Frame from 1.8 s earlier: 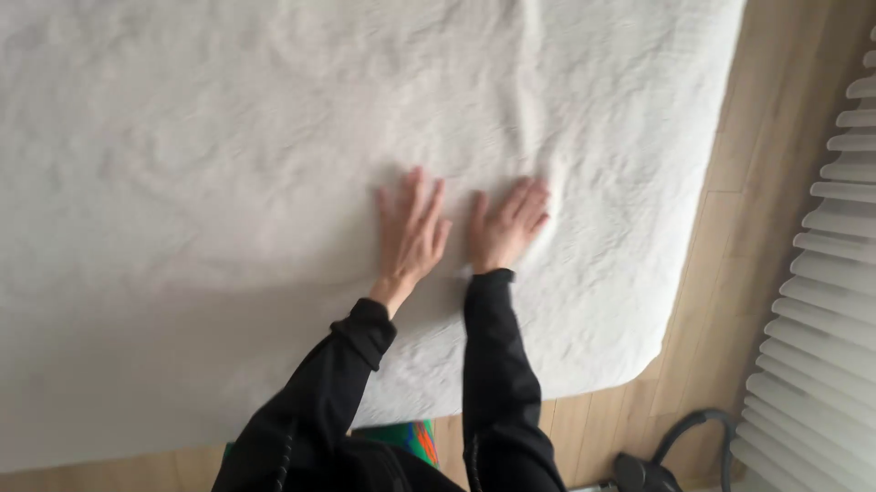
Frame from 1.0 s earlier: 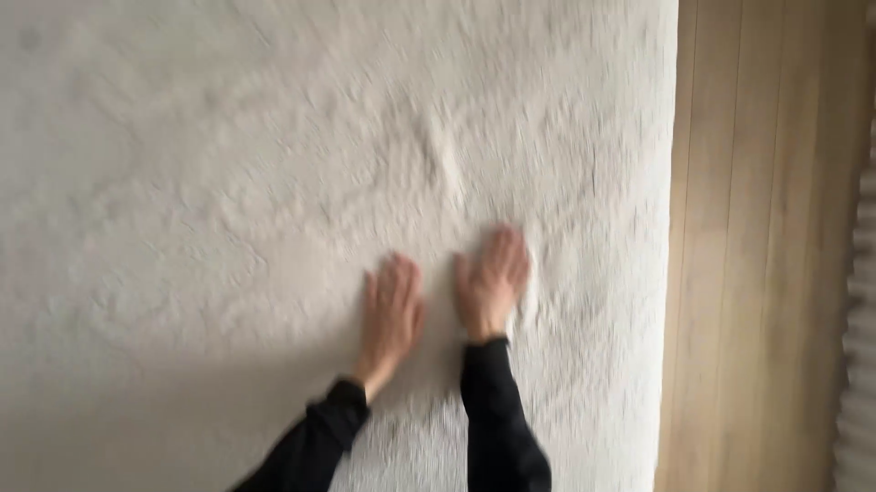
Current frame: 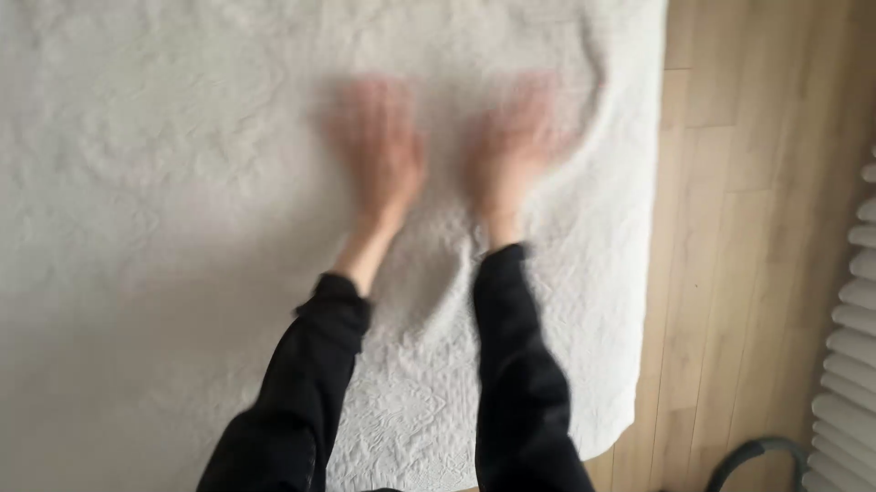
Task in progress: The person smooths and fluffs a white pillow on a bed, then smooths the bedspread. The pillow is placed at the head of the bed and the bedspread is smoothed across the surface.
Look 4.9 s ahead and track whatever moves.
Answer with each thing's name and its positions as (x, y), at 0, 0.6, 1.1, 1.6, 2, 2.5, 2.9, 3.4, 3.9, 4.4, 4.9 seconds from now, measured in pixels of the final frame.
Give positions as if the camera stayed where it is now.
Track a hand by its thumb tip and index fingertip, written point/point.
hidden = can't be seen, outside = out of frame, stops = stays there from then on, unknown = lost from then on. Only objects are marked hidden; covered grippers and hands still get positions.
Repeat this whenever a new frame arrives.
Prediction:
white textured bedspread: (328, 219) (309, 253) (291, 254) (304, 275) (273, 254) (227, 254) (179, 250) (170, 225) (114, 254) (170, 268) (290, 303)
left hand: (429, 131)/(410, 87) (411, 223)/(390, 186) (434, 226)/(426, 187) (267, 220)/(224, 178) (287, 220)/(257, 179) (179, 212)/(130, 177) (198, 254)/(153, 218) (177, 224)/(112, 187) (20, 247)/outside (18, 304)/outside (159, 358)/(141, 331)
right hand: (484, 114)/(522, 86) (416, 222)/(433, 186) (469, 229)/(509, 213) (310, 207)/(327, 164) (362, 181)/(392, 150) (254, 171)/(251, 138) (282, 215)/(301, 179) (230, 200)/(241, 163) (64, 219)/(32, 182) (29, 298)/(2, 261) (162, 360)/(147, 330)

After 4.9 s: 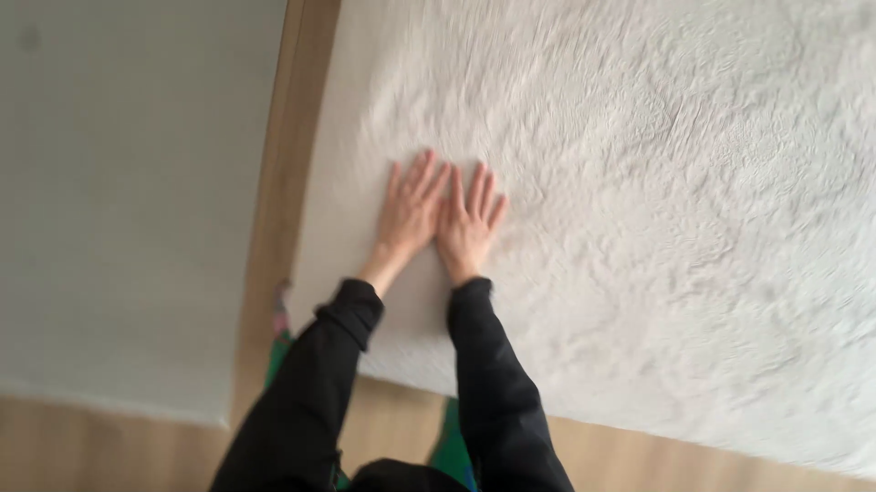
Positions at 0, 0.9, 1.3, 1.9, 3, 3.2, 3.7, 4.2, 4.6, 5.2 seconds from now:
white textured bedspread: (595, 198) outside outside (643, 487) (677, 296) (813, 284) (749, 221) (677, 235) (643, 319) outside
left hand: (444, 199)/(452, 166) (529, 412)/(541, 386) (552, 392)/(570, 372) (562, 357)/(587, 339) (628, 202)/(673, 171) (630, 249)/(677, 236) (704, 93)/(768, 51) (689, 71)/(739, 10) (607, 207)/(638, 167) (490, 400)/(519, 381)
right hand: (445, 201)/(454, 169) (534, 408)/(543, 385) (525, 395)/(546, 381) (553, 367)/(581, 361) (619, 200)/(656, 202) (646, 266)/(678, 291) (708, 159)/(755, 178) (683, 121)/(745, 112) (616, 204)/(663, 209) (527, 398)/(554, 420)

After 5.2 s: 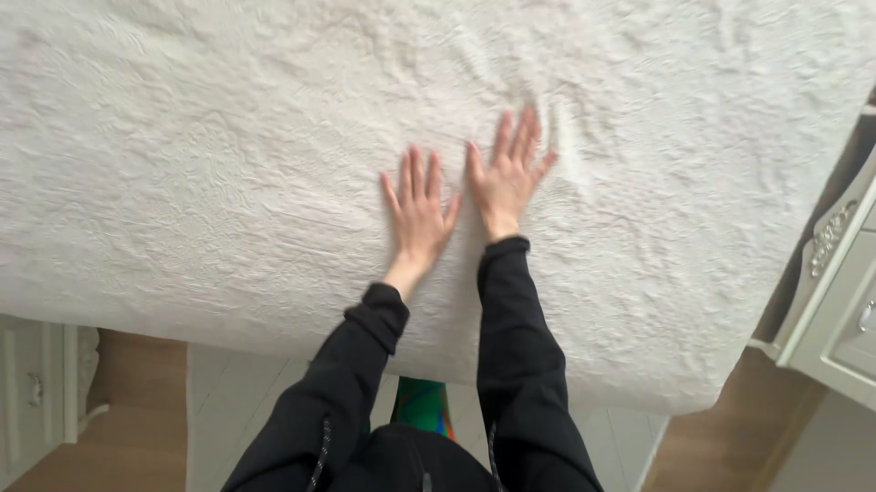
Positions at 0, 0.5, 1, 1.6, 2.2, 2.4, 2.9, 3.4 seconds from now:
white textured bedspread: (418, 184) (658, 218) (710, 223) (725, 240) (640, 376) stops
left hand: (453, 193)/(430, 154) (593, 222)/(574, 185) (643, 192)/(631, 165) (654, 201)/(643, 172) (628, 304)/(631, 268) (644, 314)/(649, 275) (679, 295)/(694, 251) (671, 281)/(683, 238)
right hand: (464, 144)/(502, 111) (599, 183)/(641, 158) (649, 178)/(677, 151) (659, 184)/(687, 154) (622, 287)/(620, 263) (640, 296)/(639, 267) (680, 283)/(688, 243) (675, 274)/(683, 234)

